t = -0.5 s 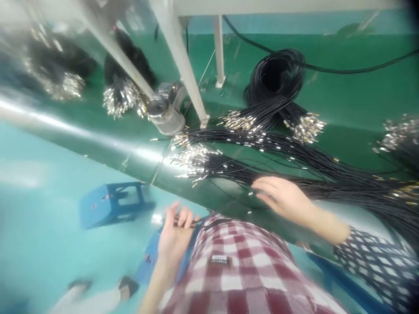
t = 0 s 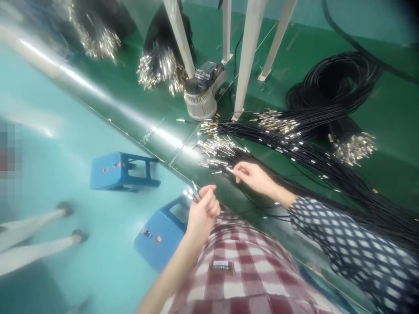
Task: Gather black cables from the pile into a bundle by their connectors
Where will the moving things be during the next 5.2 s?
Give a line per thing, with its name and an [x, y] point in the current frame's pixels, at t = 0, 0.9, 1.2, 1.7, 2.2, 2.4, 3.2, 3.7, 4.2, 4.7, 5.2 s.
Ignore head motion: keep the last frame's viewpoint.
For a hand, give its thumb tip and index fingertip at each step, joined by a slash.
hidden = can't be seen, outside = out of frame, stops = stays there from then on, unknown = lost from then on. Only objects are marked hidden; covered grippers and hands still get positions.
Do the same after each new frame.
bunch of black cables with metal connectors: [196, 196] [210, 186] [211, 186] [208, 187] [193, 192] [197, 191] [211, 185] [214, 190] [208, 186] [204, 188] [208, 183]
left hand: [214, 188]/[217, 188] [236, 181]/[239, 176] [235, 180]/[239, 177] [233, 182]/[235, 175] [199, 178]/[203, 198] [206, 181]/[208, 195] [240, 184]/[234, 184] [236, 187]/[240, 187] [229, 182]/[232, 183] [217, 179]/[220, 194] [227, 178]/[227, 179]
right hand: [233, 172]/[234, 176] [265, 201]/[265, 201] [251, 199]/[249, 188] [239, 194]/[239, 201] [255, 179]/[259, 187] [250, 180]/[253, 183] [257, 206]/[259, 214] [244, 195]/[244, 201] [246, 200]/[243, 201] [241, 179]/[241, 181] [260, 183]/[262, 185]

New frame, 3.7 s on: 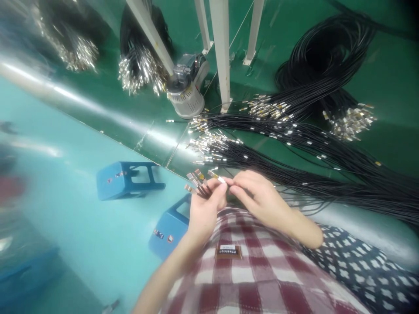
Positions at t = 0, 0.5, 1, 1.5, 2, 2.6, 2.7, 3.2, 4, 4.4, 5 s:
bunch of black cables with metal connectors: [203, 189] [198, 186] [195, 188] [199, 183] [207, 178] [206, 182] [207, 183] [207, 189] [215, 192] [216, 195] [218, 198]
left hand: [225, 184]/[229, 183] [217, 179]/[222, 180] [206, 178]/[213, 192] [217, 175]/[218, 175] [237, 171]/[233, 175] [236, 177]/[227, 179] [239, 181]/[230, 180] [239, 183]/[239, 182] [239, 189]/[239, 192] [244, 189]/[238, 201] [242, 195]/[244, 205]
right hand: [234, 191]/[235, 196] [239, 195]/[237, 195] [235, 173]/[236, 175] [254, 174]/[257, 176] [260, 198]/[262, 194] [250, 194]/[248, 191] [242, 187]/[240, 195] [249, 195]/[247, 194] [258, 201]/[253, 203] [260, 202]/[257, 197] [258, 197]/[257, 200]

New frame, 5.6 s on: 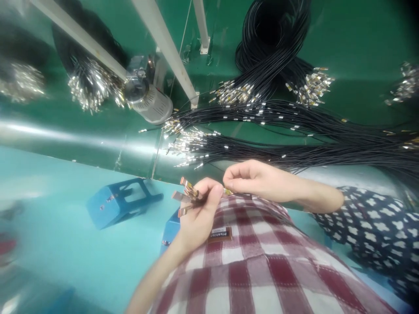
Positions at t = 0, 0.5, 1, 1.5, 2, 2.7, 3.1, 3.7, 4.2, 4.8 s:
bunch of black cables with metal connectors: [194, 198] [190, 189] [194, 189] [193, 190] [194, 191] [195, 193] [192, 191] [192, 192] [191, 188] [195, 187]
left hand: [217, 187]/[220, 199] [217, 179]/[217, 195] [220, 180]/[216, 198] [221, 180]/[216, 198] [219, 182]/[216, 199] [226, 188]/[227, 188] [225, 183]/[225, 191] [225, 183]/[227, 192] [225, 182]/[226, 191] [229, 182]/[228, 189]
right hand: [223, 187]/[231, 195] [230, 187]/[228, 190] [227, 187]/[237, 197] [227, 186]/[235, 197] [230, 185]/[235, 193] [234, 185]/[235, 198] [238, 183]/[246, 188] [238, 181]/[243, 187] [241, 185]/[242, 199] [243, 191]/[244, 206]

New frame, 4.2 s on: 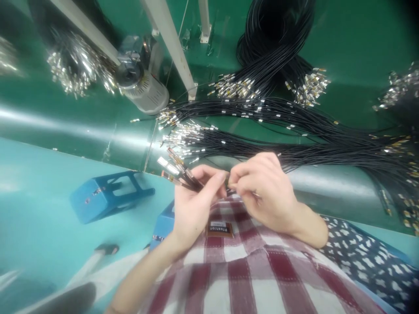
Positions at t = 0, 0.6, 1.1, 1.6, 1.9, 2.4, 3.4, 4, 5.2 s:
bunch of black cables with metal connectors: [190, 180] [194, 179] [196, 181] [198, 184] [198, 185] [201, 187] [195, 177] stops
left hand: [225, 175]/[226, 185] [230, 175]/[228, 183] [229, 175]/[227, 187] [232, 177]/[231, 188] [232, 179]/[229, 191] [233, 180]/[235, 190] [227, 176]/[233, 169] [232, 183]/[230, 178] [232, 175]/[226, 173]
right hand: [242, 179]/[242, 192] [244, 184]/[243, 199] [247, 176]/[246, 169] [238, 184]/[239, 189] [239, 189]/[235, 194] [242, 183]/[243, 187] [241, 178]/[240, 191] [239, 178]/[240, 182] [235, 170]/[236, 183]

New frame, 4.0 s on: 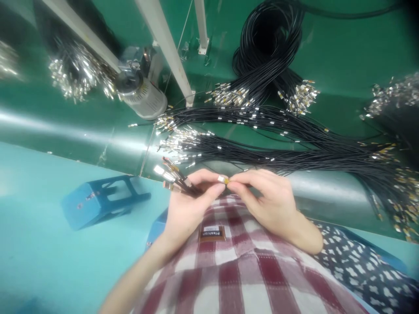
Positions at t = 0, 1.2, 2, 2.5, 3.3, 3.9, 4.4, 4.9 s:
bunch of black cables with metal connectors: [186, 185] [186, 182] [182, 178] [182, 180] [181, 179] [178, 179] [181, 176] [182, 176]
small piece of yellow tape: hidden hidden hidden hidden [220, 174] [219, 172] [222, 168] [232, 160]
left hand: [224, 188]/[222, 183] [223, 180]/[219, 178] [218, 176]/[215, 180] [220, 177]/[216, 180] [215, 177]/[211, 182] [218, 176]/[214, 175] [218, 174]/[218, 164] [218, 171]/[219, 165]
right hand: [231, 184]/[231, 187] [226, 175]/[228, 188] [219, 168]/[228, 181] [222, 164]/[217, 172] [227, 163]/[234, 171] [223, 167]/[221, 158] [225, 170]/[224, 168] [234, 160]/[234, 164]

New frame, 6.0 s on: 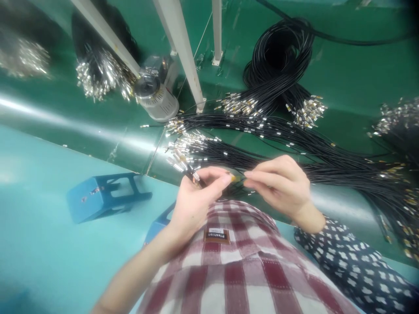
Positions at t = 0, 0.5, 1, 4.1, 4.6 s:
bunch of black cables with metal connectors: [194, 178] [193, 177] [199, 171] [180, 166] [178, 167]
small piece of yellow tape: [234, 178] [246, 165] [234, 170] outside hidden
left hand: [232, 177]/[229, 181] [230, 179]/[227, 177] [231, 173]/[228, 170] [200, 163]/[206, 167] [199, 164]/[201, 170]
right hand: [246, 181]/[243, 177] [246, 166]/[248, 171] [237, 171]/[237, 175] outside [205, 163]/[209, 166]

